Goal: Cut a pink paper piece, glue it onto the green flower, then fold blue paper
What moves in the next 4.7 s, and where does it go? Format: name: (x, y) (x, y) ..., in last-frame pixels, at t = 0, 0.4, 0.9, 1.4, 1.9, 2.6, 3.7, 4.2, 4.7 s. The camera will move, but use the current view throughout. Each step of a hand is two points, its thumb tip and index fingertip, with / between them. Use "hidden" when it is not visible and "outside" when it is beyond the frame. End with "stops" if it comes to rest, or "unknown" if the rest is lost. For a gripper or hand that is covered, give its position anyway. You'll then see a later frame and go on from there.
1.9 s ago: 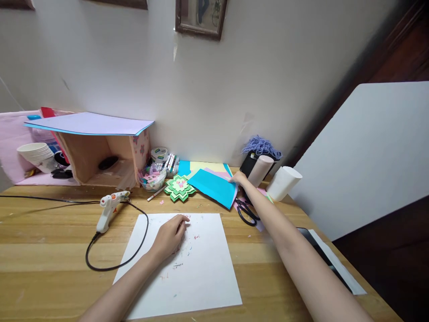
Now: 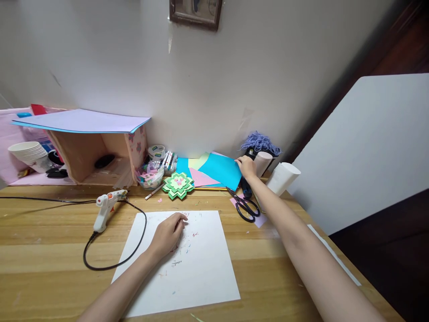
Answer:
blue paper sheet: (222, 170) (222, 169) (217, 159) (200, 236) (201, 242) (198, 254) (195, 257) stops
left hand: (181, 221)/(187, 221) (181, 221)/(186, 221) (185, 216)/(188, 210) (173, 211)/(175, 205) (189, 233)/(190, 215) (182, 233)/(186, 209) (182, 230)/(184, 209) unknown
right hand: (235, 160)/(236, 162) (237, 161)/(236, 163) (243, 163)/(239, 163) (224, 239)/(225, 241) (211, 218)/(208, 207) (207, 238)/(193, 229) (203, 246)/(189, 239) stops

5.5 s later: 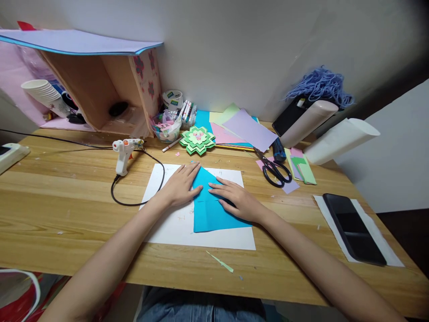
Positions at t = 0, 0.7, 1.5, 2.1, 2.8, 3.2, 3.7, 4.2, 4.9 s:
blue paper sheet: (211, 208) (211, 209) (211, 210) (211, 208) (217, 205) (216, 205) (216, 204) (215, 203) (221, 205)
left hand: (203, 187)/(203, 166) (205, 194)/(202, 165) (207, 194)/(205, 167) (208, 194)/(210, 171) (207, 194)/(209, 171) (201, 180)/(197, 162) (195, 173)/(196, 162) (196, 172)/(195, 161) (220, 194)/(227, 179)
right hand: (222, 202)/(209, 192) (222, 203)/(208, 193) (222, 202)/(207, 193) (221, 202)/(209, 191) (254, 209)/(241, 203) (205, 174)/(201, 167) (201, 171)/(197, 165) (226, 185)/(228, 188) (275, 172)/(275, 168)

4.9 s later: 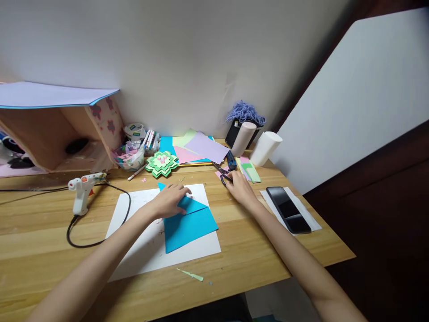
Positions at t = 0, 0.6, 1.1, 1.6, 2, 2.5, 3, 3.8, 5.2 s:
blue paper sheet: (188, 221) (187, 221) (188, 166) (196, 175) (187, 178) (164, 159) (171, 163) (170, 163) (184, 172)
black scissors: (224, 174) (230, 173) (238, 174) (222, 182) (222, 185) (209, 208) stops
left hand: (185, 210)/(190, 195) (183, 210)/(186, 196) (180, 169)/(175, 176) (199, 183)/(199, 187) (203, 186)/(198, 197) (185, 170)/(175, 184) (189, 173)/(173, 185) (189, 173)/(179, 185) (198, 180)/(193, 187)
right hand: (228, 181)/(228, 178) (229, 176)/(234, 177) (230, 172)/(234, 174) (208, 185)/(215, 184) (222, 176)/(214, 188) (211, 201)/(202, 218) (211, 199)/(205, 216) (205, 206)/(206, 214) (203, 203)/(204, 213)

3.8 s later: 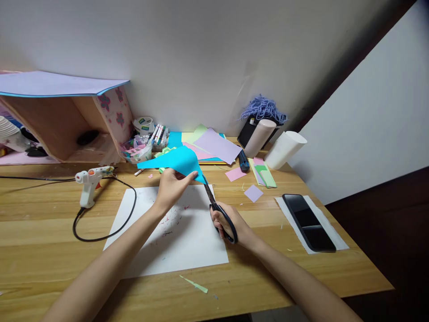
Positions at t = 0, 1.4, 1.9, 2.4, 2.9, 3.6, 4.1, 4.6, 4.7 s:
blue paper sheet: (178, 161) (193, 172) (187, 167) (182, 155) (187, 158) (191, 162) (192, 163) (195, 165) (195, 165)
left hand: (198, 173)/(186, 185) (208, 182)/(201, 188) (196, 173)/(192, 178) (198, 179)/(185, 187) (204, 183)/(193, 193) (205, 185)/(191, 191) (208, 185)/(185, 190) (208, 188)/(201, 189) (208, 189)/(203, 186)
right hand: (214, 212)/(214, 219) (212, 207)/(212, 218) (219, 207)/(211, 219) (229, 202)/(211, 221) (226, 203)/(210, 218) (221, 206)/(209, 216) (217, 206)/(212, 216) (225, 203)/(211, 216) (225, 202)/(212, 216)

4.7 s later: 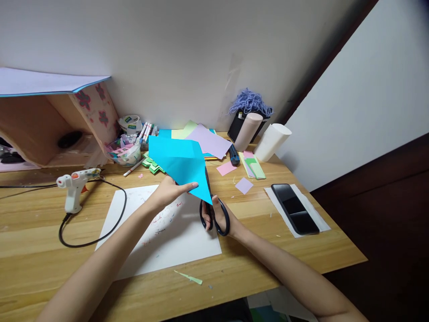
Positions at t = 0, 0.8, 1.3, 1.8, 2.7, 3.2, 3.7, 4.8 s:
blue paper sheet: (183, 162) (185, 162) (190, 166) (192, 160) (183, 170) (182, 171) (180, 172) (186, 175)
black scissors: (213, 209) (215, 205) (218, 203) (217, 199) (209, 211) stops
left hand: (197, 184)/(193, 183) (200, 185)/(196, 185) (204, 191)/(193, 194) (196, 176)/(199, 174) (178, 174)/(177, 157) unknown
right hand: (214, 196)/(203, 211) (211, 197)/(208, 212) (217, 196)/(211, 215) (214, 198)/(209, 205) (219, 203)/(200, 222) (212, 204)/(201, 223) (207, 207)/(202, 221) (207, 205)/(200, 218)

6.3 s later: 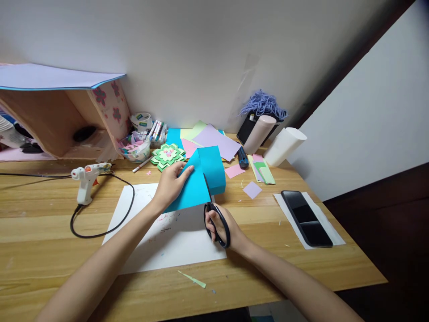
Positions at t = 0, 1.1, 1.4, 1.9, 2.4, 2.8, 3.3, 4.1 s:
blue paper sheet: (196, 181) (195, 189) (198, 192) (197, 196) (197, 200) (198, 201) (197, 207) (200, 211)
left hand: (193, 167)/(191, 173) (193, 168)/(186, 179) (197, 171)/(191, 181) (200, 173)/(192, 184) (203, 175)/(193, 186) (204, 175)/(195, 187) (203, 177)/(196, 189) (206, 179)/(200, 192)

